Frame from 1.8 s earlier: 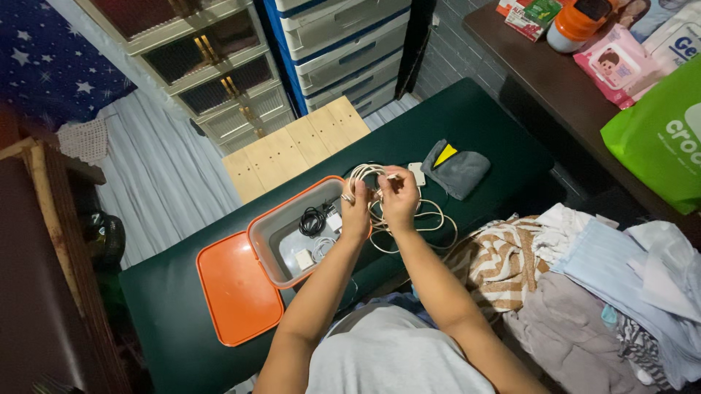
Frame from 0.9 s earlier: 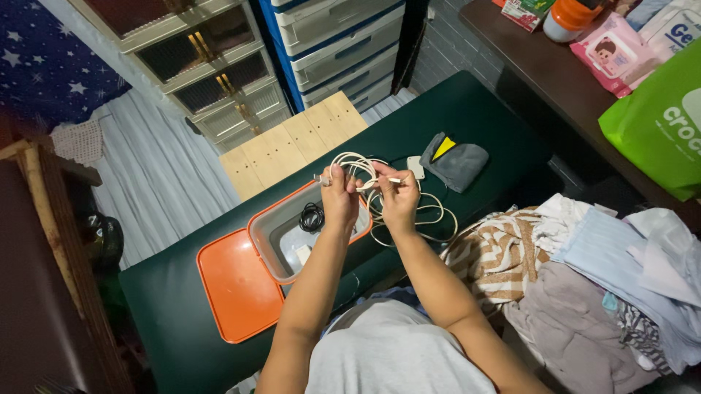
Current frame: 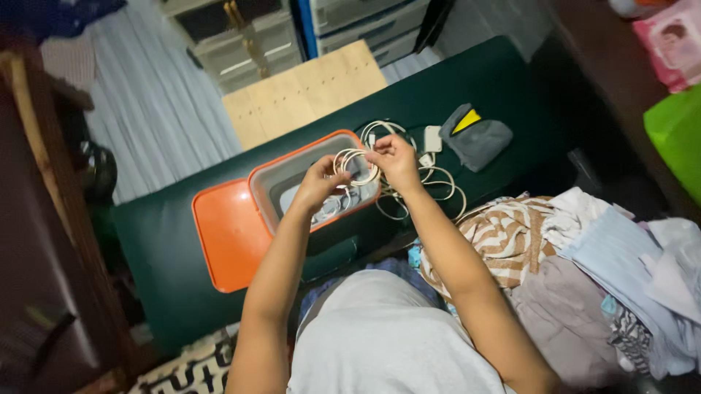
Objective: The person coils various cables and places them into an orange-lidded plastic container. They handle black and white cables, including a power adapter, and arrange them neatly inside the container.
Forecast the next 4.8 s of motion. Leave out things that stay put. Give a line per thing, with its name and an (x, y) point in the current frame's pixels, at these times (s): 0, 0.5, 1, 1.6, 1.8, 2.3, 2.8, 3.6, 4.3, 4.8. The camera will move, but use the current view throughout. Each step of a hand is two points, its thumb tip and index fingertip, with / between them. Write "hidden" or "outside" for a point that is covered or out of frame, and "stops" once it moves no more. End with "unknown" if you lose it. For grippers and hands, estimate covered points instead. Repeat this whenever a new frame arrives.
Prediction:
white USB cable: (354, 166) (320, 174) (327, 166) (296, 178) (287, 186) (284, 191) (288, 191) (294, 188) (303, 184) (309, 188)
left hand: (349, 175)/(346, 164) (319, 183)/(316, 176) (317, 180)/(304, 171) (283, 174)/(287, 166) (272, 177)/(269, 167) (268, 185)/(268, 181) (282, 192)/(277, 188) (291, 193)/(277, 188) (293, 179)/(288, 169) (395, 175)/(393, 160)
right hand: (368, 155)/(374, 148) (327, 166)/(326, 149) (333, 166)/(334, 157) (305, 171)/(303, 164) (295, 178)/(295, 171) (286, 188)/(278, 174) (289, 190)/(282, 172) (315, 174)/(309, 166) (344, 172)/(339, 164) (439, 174)/(435, 170)

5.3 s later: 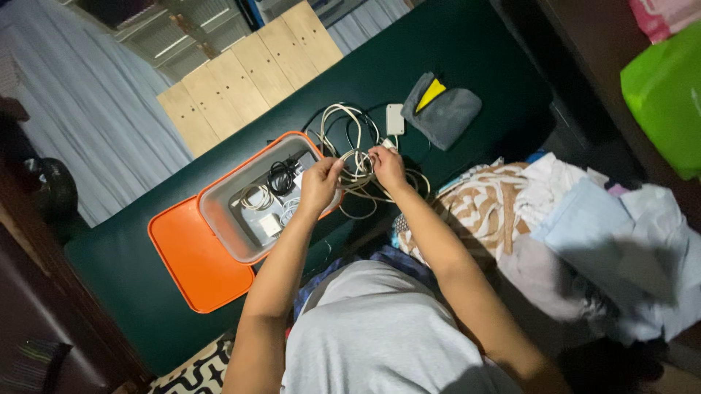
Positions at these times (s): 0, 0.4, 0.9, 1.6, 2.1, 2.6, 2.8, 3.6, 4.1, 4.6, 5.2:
thick black cable: (348, 129) (348, 129) (377, 105) (394, 78) (419, 114) (383, 147) (393, 121) (373, 136) (335, 134) (340, 140) (352, 131)
cream extension cord with socket box: (361, 162) (368, 156) (380, 153) (385, 165) (420, 235) stops
left hand: (341, 164)/(341, 166) (344, 159)/(332, 136) (364, 150)/(352, 126) (331, 141)/(322, 130) (367, 172)/(365, 137) (382, 145)/(392, 150) (359, 140)/(382, 136) (364, 162)/(374, 158) (329, 147)/(345, 111) (364, 156)/(360, 137) (325, 142)/(363, 129)
right hand: (374, 155)/(372, 151) (422, 144)/(434, 134) (411, 127)/(413, 123) (498, 66)/(507, 59) (499, 72)/(504, 63) (413, 112)/(409, 78) (404, 115)/(399, 110) (396, 133)/(395, 121) (360, 152)/(356, 148) (380, 170)/(374, 159) (378, 126)/(367, 124)

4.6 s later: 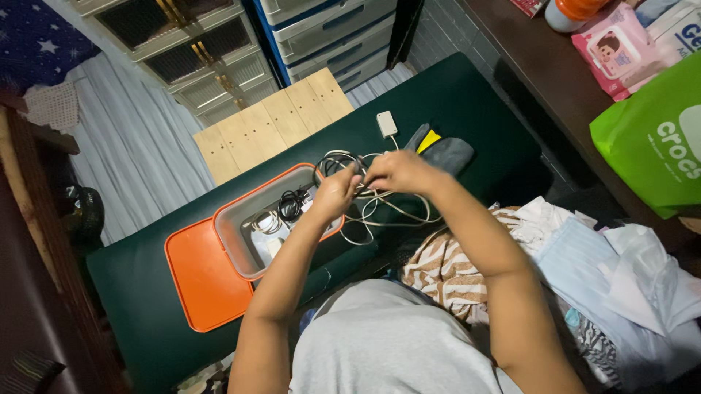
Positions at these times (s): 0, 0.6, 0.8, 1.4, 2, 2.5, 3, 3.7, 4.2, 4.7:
thick black cable: (342, 170) (354, 163) (342, 151) (355, 178) (357, 172) (362, 164) (358, 161) (365, 167) (358, 165) (354, 162)
left hand: (360, 177)/(358, 160) (326, 158)/(360, 150) (315, 153)/(337, 134) (360, 175)/(363, 165) (329, 159)/(352, 169) (349, 161)/(348, 158) (327, 157)/(343, 172) (338, 162)/(349, 178) (333, 160)/(342, 174) (334, 157)/(339, 164)
right hand: (373, 189)/(368, 178) (375, 155)/(366, 153) (379, 167)/(369, 164) (358, 202)/(365, 188) (380, 153)/(360, 157) (377, 157)/(372, 154) (376, 160)/(373, 145) (384, 157)/(379, 154) (377, 156)/(371, 155) (360, 180)/(361, 158)

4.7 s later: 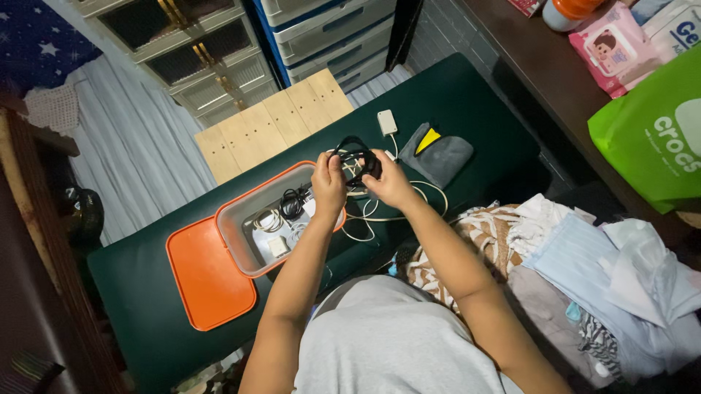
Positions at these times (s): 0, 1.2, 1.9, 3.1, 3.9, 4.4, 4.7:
thick black cable: (355, 160) (344, 157) (311, 181) (297, 189) (259, 216) stops
left hand: (335, 155)/(340, 162) (311, 163)/(328, 153) (295, 195)/(282, 180) (274, 197)/(278, 189) (248, 218)/(243, 208) (251, 225)/(233, 221) (248, 222)/(226, 208)
right hand: (361, 178)/(362, 156) (361, 154)/(356, 145) (321, 183)/(323, 170) (306, 202)/(307, 190) (269, 220)/(267, 206) (274, 218)/(270, 212) (276, 218)/(276, 212)

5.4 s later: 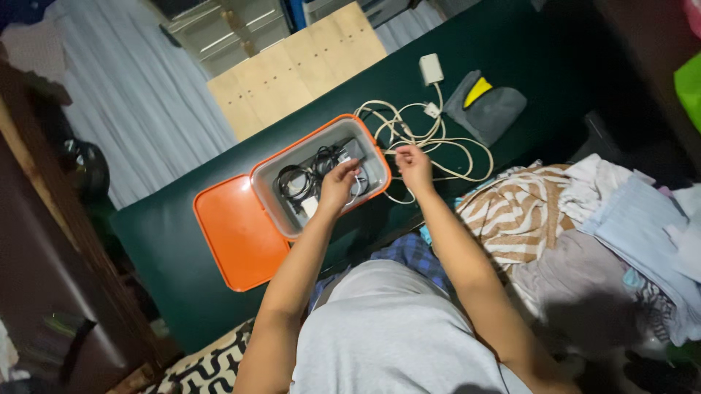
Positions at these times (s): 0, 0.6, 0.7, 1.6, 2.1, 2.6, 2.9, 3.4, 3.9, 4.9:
white charging cable: (400, 164) (400, 164) (400, 164) (406, 151) (417, 139) (486, 67) (440, 103) (503, 50) (448, 87) (439, 104)
left hand: (354, 173)/(356, 163) (388, 153)/(391, 146) (389, 150)/(392, 144) (380, 140)/(381, 134) (380, 141)/(380, 135) (405, 108)/(400, 95) (446, 103)/(443, 78) (448, 97)/(458, 104) (454, 63)/(477, 40) (433, 96)/(448, 101)
right hand: (396, 155)/(399, 149) (426, 126)/(425, 116) (431, 118)/(432, 106) (442, 109)/(446, 102) (452, 99)/(455, 100) (502, 64)/(505, 56) (475, 94)/(464, 88) (570, 3)/outside (446, 109)/(438, 109) (443, 103)/(447, 99)

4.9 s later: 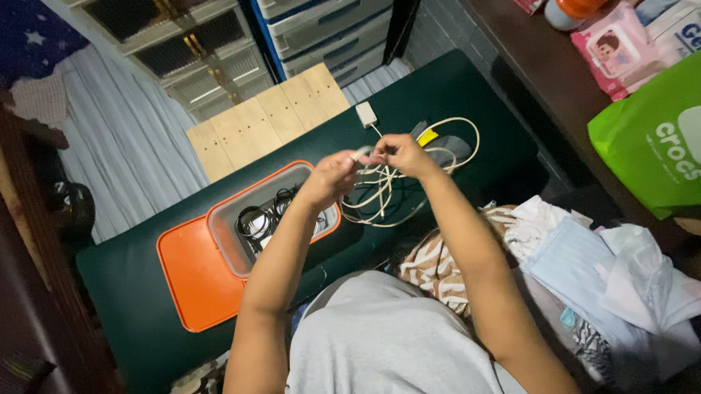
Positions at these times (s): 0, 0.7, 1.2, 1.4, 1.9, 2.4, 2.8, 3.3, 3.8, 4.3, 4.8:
white charging cable: (367, 162) (363, 157) (360, 161) (345, 182) (319, 175) (333, 211) (334, 211) (327, 205) (305, 187) (311, 204) (323, 201)
left hand: (347, 159)/(363, 162) (339, 153)/(358, 155) (334, 174)/(357, 170) (329, 176)/(353, 167) (328, 184)/(325, 156) (337, 201)/(343, 217) (331, 206)/(342, 217) (301, 196)/(332, 201) (298, 189)/(306, 167) (319, 202)/(327, 185) (302, 194)/(326, 191)
right hand: (371, 161)/(376, 158) (412, 167)/(415, 154) (372, 154)/(387, 139) (354, 167)/(354, 150) (341, 218)/(344, 216) (340, 213)/(345, 205) (339, 212)/(337, 207) (339, 188)/(338, 185) (337, 219)/(335, 214) (326, 220)/(328, 213) (337, 183)/(332, 181)

